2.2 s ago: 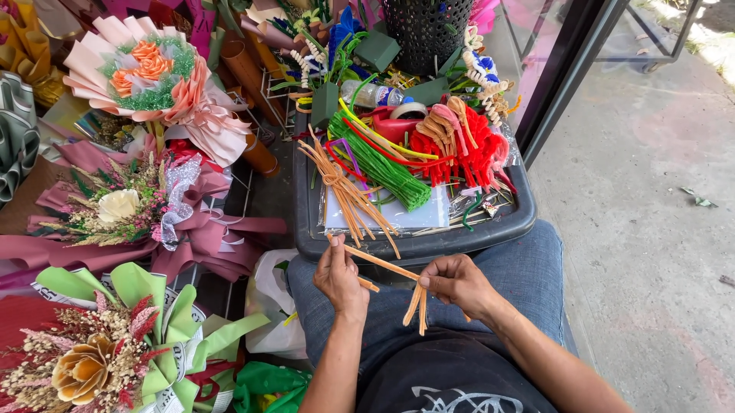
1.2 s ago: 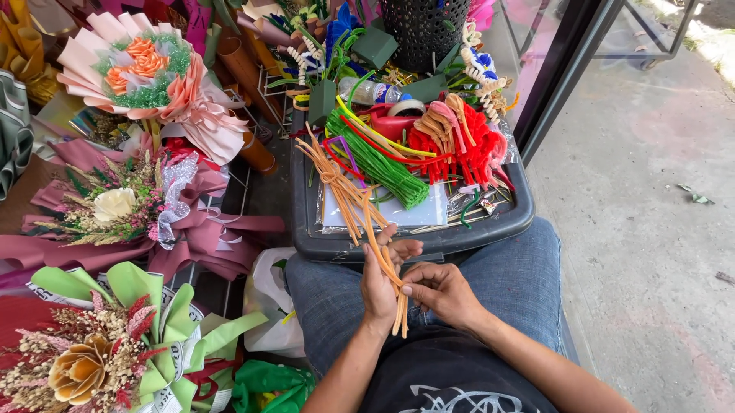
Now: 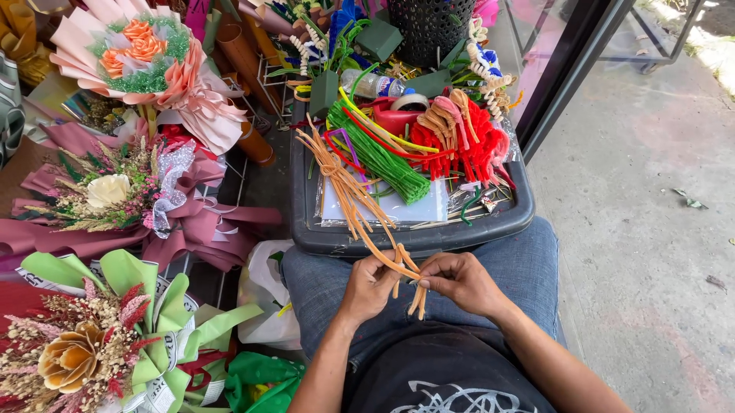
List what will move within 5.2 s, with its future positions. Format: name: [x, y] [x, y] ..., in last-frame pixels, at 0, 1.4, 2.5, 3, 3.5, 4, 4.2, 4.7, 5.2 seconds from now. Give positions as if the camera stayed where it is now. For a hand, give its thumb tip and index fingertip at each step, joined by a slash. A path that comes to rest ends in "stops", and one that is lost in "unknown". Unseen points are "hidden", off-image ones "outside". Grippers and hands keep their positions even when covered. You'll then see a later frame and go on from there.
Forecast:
orange pipe cleaner petal piece: [412, 274] [415, 259] [414, 272] [414, 271] [410, 272] [396, 264] [405, 279] [430, 291] [424, 264]
left hand: [404, 266]/[407, 259] [413, 265]/[421, 247] [420, 273]/[424, 268] [420, 279]/[422, 277] [419, 271]/[421, 268] [396, 263]/[398, 264] [407, 281]/[408, 282] [438, 302]/[438, 310] [426, 271]/[430, 272]
right hand: [419, 281]/[417, 280] [424, 268]/[421, 268] [420, 272]/[413, 269] [425, 274]/[422, 270] [423, 273]/[419, 270] [459, 270]/[453, 272] [465, 240]/[466, 240] [421, 230]/[419, 232] [422, 256]/[419, 253]

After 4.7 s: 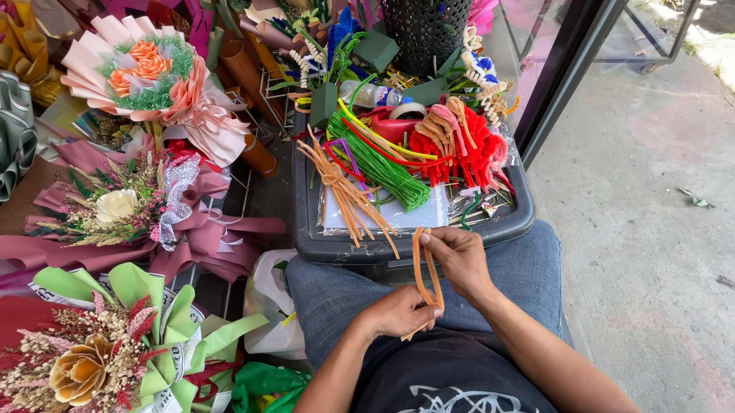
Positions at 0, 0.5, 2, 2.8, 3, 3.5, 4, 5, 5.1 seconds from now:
orange pipe cleaner petal piece: [432, 296] [425, 269] [428, 288] [428, 287] [428, 287] [443, 260] [427, 253] [420, 266] [426, 268]
left hand: [440, 307]/[441, 315] [427, 277]/[432, 278] [436, 292]/[431, 307] [435, 310]/[424, 328] [435, 311]/[423, 328] [442, 270]/[441, 307] [425, 265]/[438, 290] [416, 271]/[419, 276] [419, 275]/[423, 279]
right hand: [421, 235]/[419, 238] [423, 262]/[420, 259] [432, 241]/[420, 249] [423, 250]/[404, 254] [422, 253]/[404, 257] [460, 206]/[458, 212] [427, 239]/[416, 248] [439, 251]/[423, 249] [434, 255]/[419, 248]

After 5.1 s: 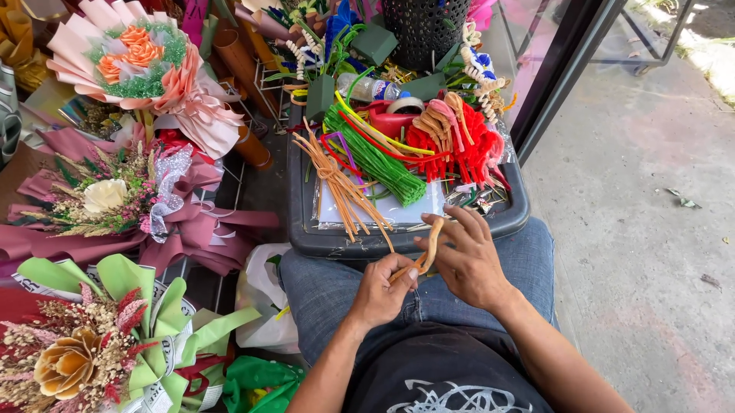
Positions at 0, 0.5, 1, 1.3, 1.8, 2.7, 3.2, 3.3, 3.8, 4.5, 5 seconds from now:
orange pipe cleaner petal piece: [421, 264] [420, 263] [416, 263] [417, 263] [413, 259] [405, 251] [423, 264] [415, 262] [420, 254] [422, 256] [428, 257]
left hand: [414, 270]/[418, 274] [410, 270]/[414, 272] [409, 270]/[414, 272] [409, 272]/[417, 273] [408, 264]/[413, 264] [404, 261]/[407, 261] [419, 277]/[422, 278] [411, 275]/[415, 274] [414, 270]/[413, 257] [409, 272]/[410, 273] [414, 271]/[416, 272]
right hand: [430, 250]/[415, 243] [421, 266]/[423, 275] [420, 265]/[420, 259] [421, 265]/[418, 263] [416, 261]/[423, 267] [446, 243]/[441, 262] [493, 203]/[479, 203] [523, 196]/[505, 192] [418, 264]/[415, 263] [421, 269]/[417, 267] [425, 269]/[427, 275]

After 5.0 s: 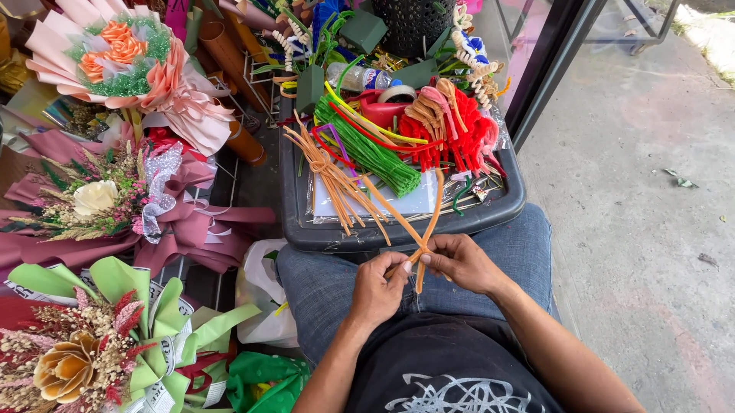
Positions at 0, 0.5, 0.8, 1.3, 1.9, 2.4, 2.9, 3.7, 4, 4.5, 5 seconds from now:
orange pipe cleaner petal piece: [423, 248] [423, 248] [423, 246] [426, 247] [421, 243] [422, 242] [418, 239] [423, 241] [413, 253] [416, 256] [414, 262]
left hand: [409, 262]/[412, 263] [416, 273]/[415, 267] [422, 273]/[424, 274] [424, 283]/[424, 289] [406, 270]/[410, 278] [407, 271]/[411, 277] [410, 268]/[415, 280] [411, 268]/[415, 266] [408, 261]/[411, 260] [418, 267]/[416, 256] [411, 273]/[411, 267]
right hand: [421, 260]/[423, 266] [416, 262]/[419, 262] [416, 259]/[419, 258] [423, 249]/[425, 259] [423, 261]/[425, 260] [423, 267]/[426, 263] [415, 246]/[418, 245] [418, 256]/[421, 254] [422, 269]/[420, 262] [419, 273]/[421, 270] [422, 278]/[427, 272]

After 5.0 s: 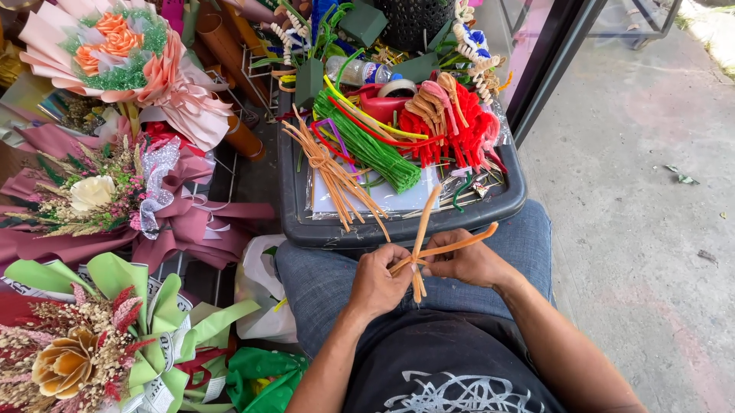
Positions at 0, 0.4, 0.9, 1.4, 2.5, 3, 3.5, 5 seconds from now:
orange pipe cleaner petal piece: [415, 257] [415, 256] [418, 262] [417, 259] [420, 239] [424, 237] stops
left hand: [411, 268]/[412, 263] [411, 263]/[414, 261] [413, 267]/[416, 271] [414, 266]/[418, 271] [426, 269]/[422, 280] [423, 270]/[420, 281] [404, 259]/[412, 256] [414, 264]/[417, 277]
right hand: [423, 274]/[428, 267] [418, 268]/[421, 258] [414, 270]/[416, 266] [412, 271]/[415, 271] [417, 252]/[421, 252] [413, 257]/[418, 258] [420, 253]/[426, 257] [419, 254]/[425, 255]

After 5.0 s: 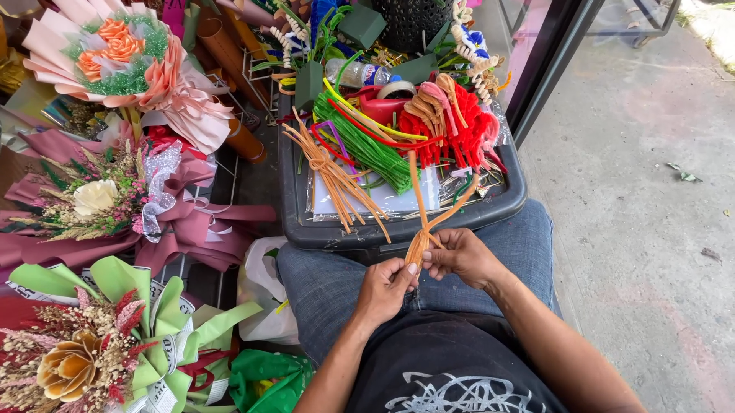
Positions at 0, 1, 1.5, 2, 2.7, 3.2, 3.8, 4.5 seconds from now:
left hand: [414, 265]/[418, 278] [419, 272]/[418, 283] [413, 269]/[413, 282] [417, 262]/[419, 274] [403, 264]/[400, 274] [424, 281]/[417, 296] [417, 259]/[418, 276] [422, 268]/[421, 285]
right hand: [420, 255]/[425, 256] [418, 258]/[423, 257] [426, 235]/[418, 243] [416, 256]/[415, 248] [424, 237]/[431, 225] [415, 239]/[424, 248] [418, 227]/[404, 229] [410, 239]/[412, 253]

